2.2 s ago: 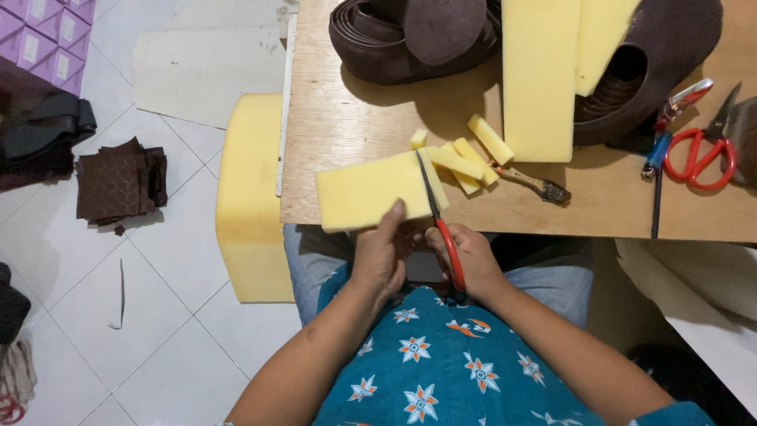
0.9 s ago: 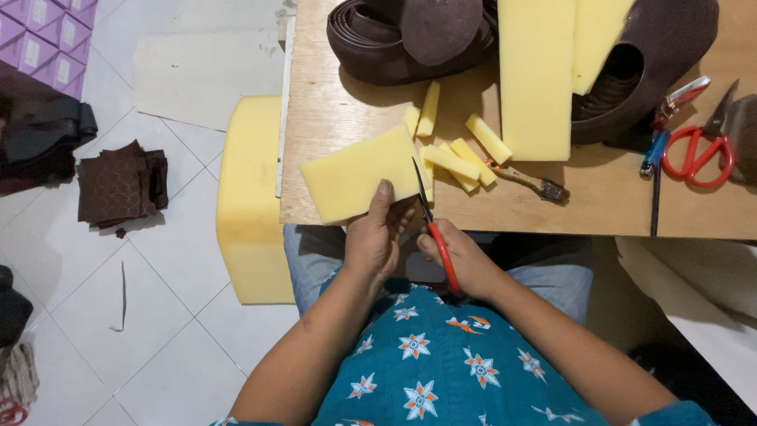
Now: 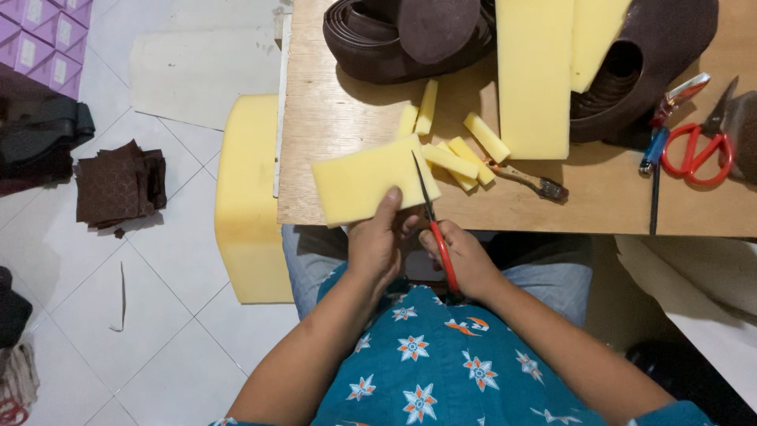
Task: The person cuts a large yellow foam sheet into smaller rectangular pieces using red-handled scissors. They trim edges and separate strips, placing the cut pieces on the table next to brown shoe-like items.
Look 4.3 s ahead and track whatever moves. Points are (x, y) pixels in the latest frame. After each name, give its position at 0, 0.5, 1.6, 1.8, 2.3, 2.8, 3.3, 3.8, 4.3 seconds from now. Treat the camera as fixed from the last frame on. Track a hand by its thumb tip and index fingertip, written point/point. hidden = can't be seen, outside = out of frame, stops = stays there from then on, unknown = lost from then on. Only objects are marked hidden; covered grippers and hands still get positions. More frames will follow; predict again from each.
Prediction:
yellow foam sheet: (373, 180) (377, 191) (366, 172) (368, 174) (373, 173) (382, 184) (363, 162) (373, 163) (376, 167)
left hand: (392, 193)/(397, 189) (402, 202)/(405, 198) (385, 184)/(397, 178) (387, 186)/(397, 180) (389, 185)/(395, 180) (402, 198)/(409, 196) (372, 176)/(385, 171) (384, 179)/(393, 170) (388, 181)/(395, 175)
right hand: (422, 237)/(429, 247) (424, 231)/(421, 238) (419, 241)/(425, 244) (421, 238)/(429, 248) (422, 237)/(431, 248) (424, 225)/(419, 232) (431, 227)/(428, 229) (421, 239)/(429, 241) (423, 235)/(433, 248)

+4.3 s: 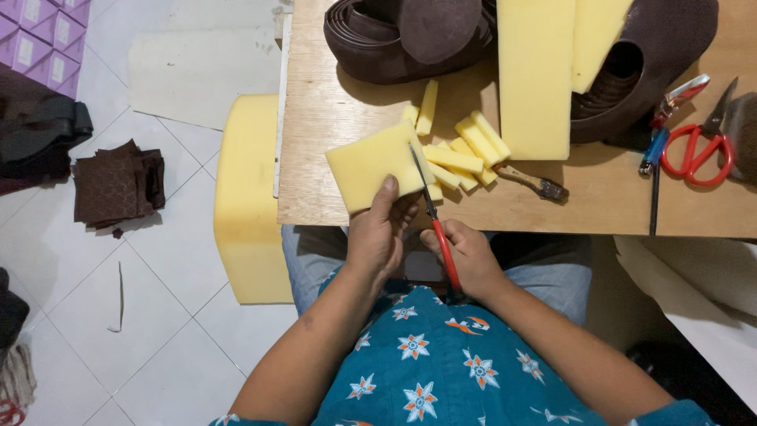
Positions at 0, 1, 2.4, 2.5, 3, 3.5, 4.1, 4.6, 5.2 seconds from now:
yellow foam sheet: (378, 167) (389, 181) (383, 165) (382, 164) (391, 174) (393, 175) (382, 154) (390, 159) (392, 160)
left hand: (390, 181)/(398, 175) (404, 194)/(407, 190) (395, 182)/(401, 177) (394, 182)/(401, 177) (401, 191)/(408, 188) (408, 192)/(413, 191) (388, 177)/(389, 166) (395, 180)/(399, 173) (386, 169)/(391, 164)
right hand: (425, 236)/(435, 249) (429, 226)/(428, 234) (427, 237)/(433, 244) (427, 237)/(435, 247) (426, 236)/(428, 241) (431, 226)/(422, 227) (424, 244)/(429, 238) (424, 237)/(431, 233) (428, 240)/(431, 244)

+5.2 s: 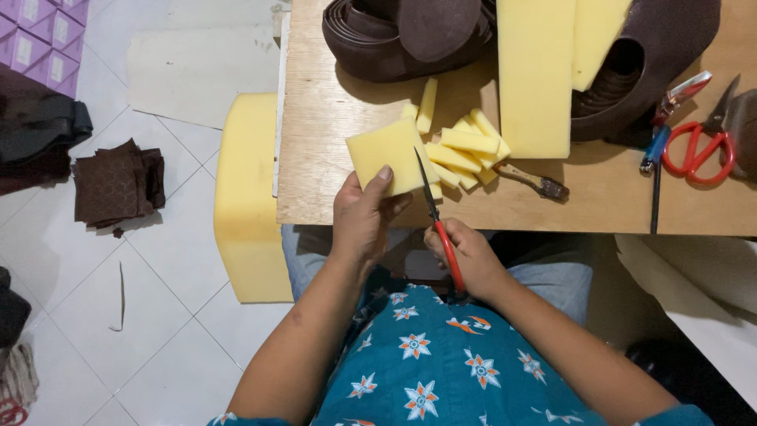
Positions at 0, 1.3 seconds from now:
right hand: (428, 239)/(431, 242) (432, 234)/(431, 226)

